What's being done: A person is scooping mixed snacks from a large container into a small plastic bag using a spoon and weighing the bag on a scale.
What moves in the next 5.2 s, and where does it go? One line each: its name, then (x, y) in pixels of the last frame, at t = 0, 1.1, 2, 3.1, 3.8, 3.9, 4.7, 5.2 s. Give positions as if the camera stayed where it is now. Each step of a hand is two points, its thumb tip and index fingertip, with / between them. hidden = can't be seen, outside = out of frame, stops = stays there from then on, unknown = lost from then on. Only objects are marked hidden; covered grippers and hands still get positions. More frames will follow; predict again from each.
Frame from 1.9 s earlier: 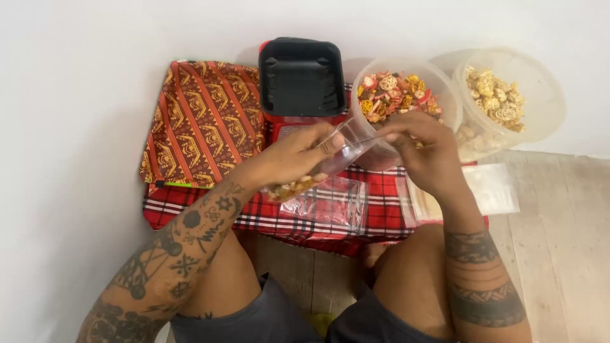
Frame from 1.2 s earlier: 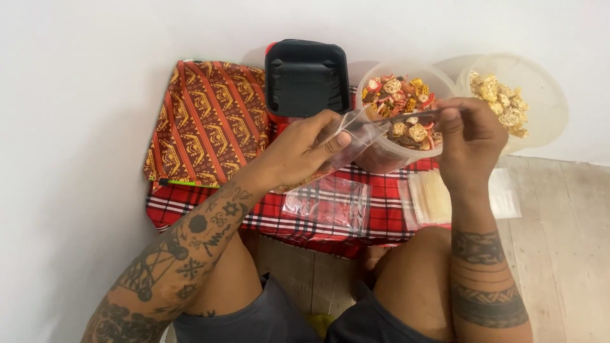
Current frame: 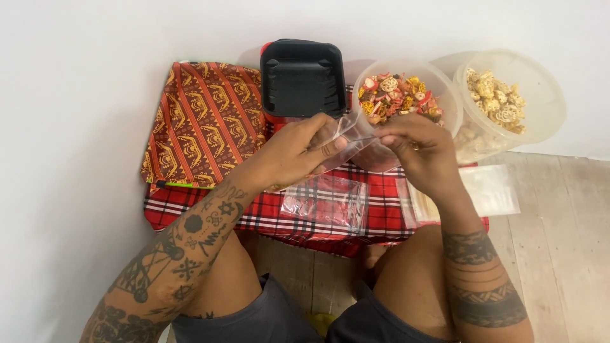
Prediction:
clear zip bag with mixed snacks: (334, 152) (324, 156) (310, 147) (315, 50) (299, 50) (303, 51) (295, 50) (295, 50)
metal spoon: (360, 141) (354, 148) (424, 137) (447, 143) stops
left hand: (343, 146)/(336, 137) (336, 143)/(330, 140) (320, 112)/(319, 131) (321, 85)/(292, 41) (319, 86)/(283, 63) (322, 92)/(286, 66) (305, 157)/(311, 149) (281, 219)/(281, 218)
right hand: (381, 137)/(378, 136) (371, 144)/(367, 138) (448, 141)/(451, 141) (305, 96)/(328, 56) (301, 103)/(326, 59) (304, 104)/(328, 57) (406, 188)/(408, 208) (390, 231)/(389, 226)

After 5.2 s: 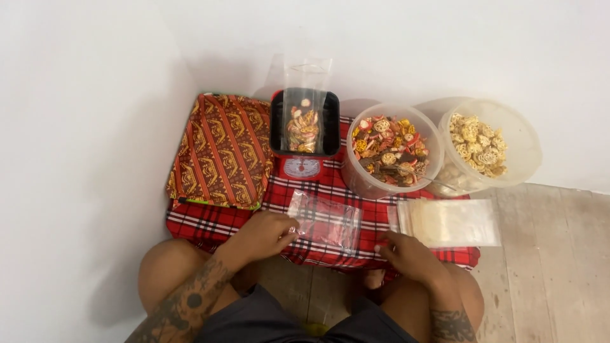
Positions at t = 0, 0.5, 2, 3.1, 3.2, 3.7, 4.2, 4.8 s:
clear zip bag with mixed snacks: (305, 108) (305, 108) (305, 108) (305, 108) (305, 108) (309, 111) (311, 102) (308, 125)
left hand: (292, 234)/(292, 233) (309, 245)/(312, 228) (294, 242)/(302, 228) (306, 196)/(290, 164) (307, 173)/(287, 147) (326, 128)/(295, 107) (332, 133)/(300, 107) (331, 142)/(301, 106)
right hand: (382, 250)/(382, 246) (374, 241)/(374, 233) (384, 233)/(373, 228) (373, 213)/(373, 209) (369, 204)/(369, 204) (343, 109)/(351, 113) (322, 108)/(316, 108) (376, 151)/(363, 137)

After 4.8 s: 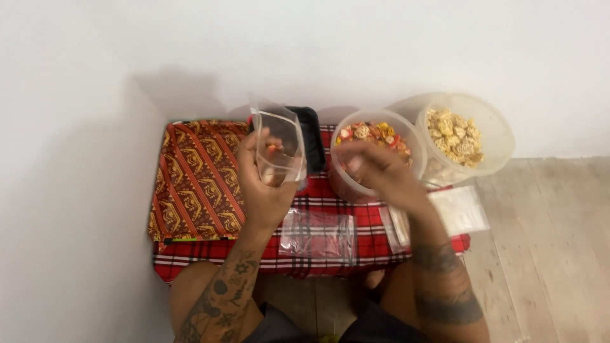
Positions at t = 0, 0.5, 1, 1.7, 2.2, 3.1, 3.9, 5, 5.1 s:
clear zip bag with mixed snacks: (278, 148) (322, 187) (344, 185) (327, 183) (340, 180) (339, 191) (340, 203) stops
metal spoon: (404, 186) (404, 186) (395, 182) (392, 164) (392, 166) (406, 160) (396, 162) (385, 159) (381, 160)
left hand: (304, 161)/(268, 130) (339, 203)/(312, 158) (343, 208)/(323, 164) (337, 188)/(330, 171) (347, 200)/(326, 174) (336, 213)/(319, 189) (350, 219)/(323, 190) (351, 219)/(320, 196) (352, 220)/(320, 197)
right hand: (351, 164)/(336, 150) (419, 170)/(431, 155) (407, 195)/(405, 181) (413, 160)/(408, 158) (417, 161)/(408, 162) (434, 154)/(425, 156) (425, 154)/(415, 156) (411, 152)/(402, 156) (407, 155)/(397, 157)

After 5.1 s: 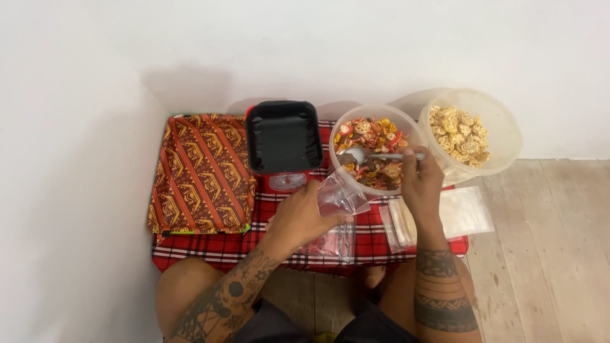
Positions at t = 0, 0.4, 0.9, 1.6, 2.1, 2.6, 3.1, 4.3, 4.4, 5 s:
clear zip bag with mixed snacks: (338, 199) (338, 197) (338, 197) (339, 197) (340, 202) (330, 211) (332, 214) (316, 226) (317, 224) (333, 233)
metal spoon: (381, 155) (390, 157) (408, 169) (365, 176) (363, 181) (362, 180) (361, 189) (367, 178) (354, 183) (359, 195)
left hand: (350, 217)/(319, 193) (347, 216)/(318, 193) (347, 215)/(319, 190) (349, 212)/(329, 179) (350, 224)/(334, 189) (353, 218)/(336, 193) (356, 225)/(342, 197) (341, 221)/(328, 196) (344, 220)/(330, 197) (335, 231)/(344, 201)
right hand: (408, 151)/(399, 153) (418, 149)/(406, 151) (438, 151)/(427, 158) (402, 163)/(393, 162) (409, 168)/(392, 171) (401, 167)/(389, 176) (393, 170)/(381, 176) (401, 161)/(390, 161) (390, 165)/(381, 167) (383, 173)/(374, 177)

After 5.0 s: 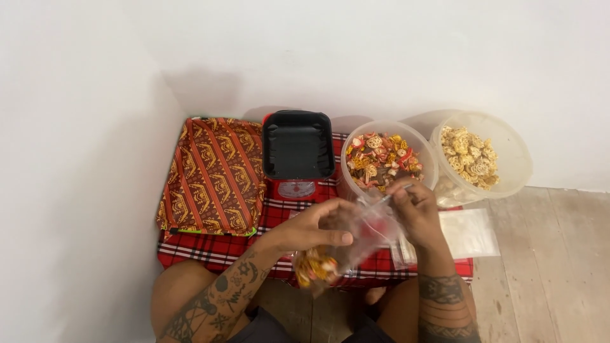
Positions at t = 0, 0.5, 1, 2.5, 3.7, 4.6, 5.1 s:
clear zip bag with mixed snacks: (345, 242) (349, 230) (337, 214) (347, 219) (340, 219) stops
metal spoon: (372, 207) (372, 206) (359, 200) (366, 206) (371, 194) (362, 209) (369, 192)
left hand: (349, 240)/(357, 211) (356, 252)/(353, 227) (349, 230)/(339, 204) (350, 238)/(340, 214) (330, 192)/(340, 212) (332, 193)/(338, 216) (328, 191)/(333, 221)
right hand: (398, 188)/(388, 191) (405, 186)/(393, 187) (378, 196)/(372, 200) (394, 193)/(385, 195) (411, 183)/(397, 186) (397, 199)/(387, 202) (408, 188)/(397, 186)

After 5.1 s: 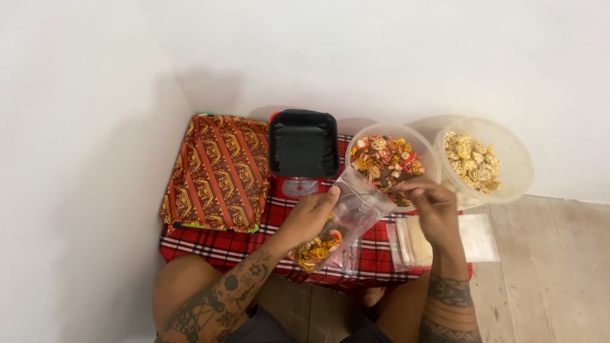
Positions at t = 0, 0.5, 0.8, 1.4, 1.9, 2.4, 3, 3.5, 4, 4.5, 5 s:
clear zip bag with mixed snacks: (343, 221) (343, 218) (340, 217) (341, 224) (343, 227) (339, 231) (336, 235) (340, 222) (340, 221) (345, 220) (343, 211)
metal spoon: (374, 192) (405, 189) (367, 204) (366, 199) (359, 214) (359, 215) (359, 213) (363, 210) (356, 204) (380, 196) (377, 192)
left hand: (333, 190)/(337, 220) (333, 189)/(339, 214) (330, 186)/(340, 212) (338, 194)/(347, 208) (338, 191)/(347, 214) (341, 191)/(347, 223) (340, 191)/(346, 227) (334, 189)/(338, 210) (332, 189)/(341, 205) (353, 215)/(350, 205) (339, 231)/(336, 201)
right hand: (413, 190)/(402, 188) (437, 184)/(420, 187) (397, 195)/(386, 195) (398, 193)/(389, 192) (388, 200)/(380, 203) (394, 200)/(383, 202) (390, 200)/(380, 201) (398, 198)/(389, 200) (382, 187)/(371, 186) (397, 183)/(389, 185) (409, 178)/(403, 179)

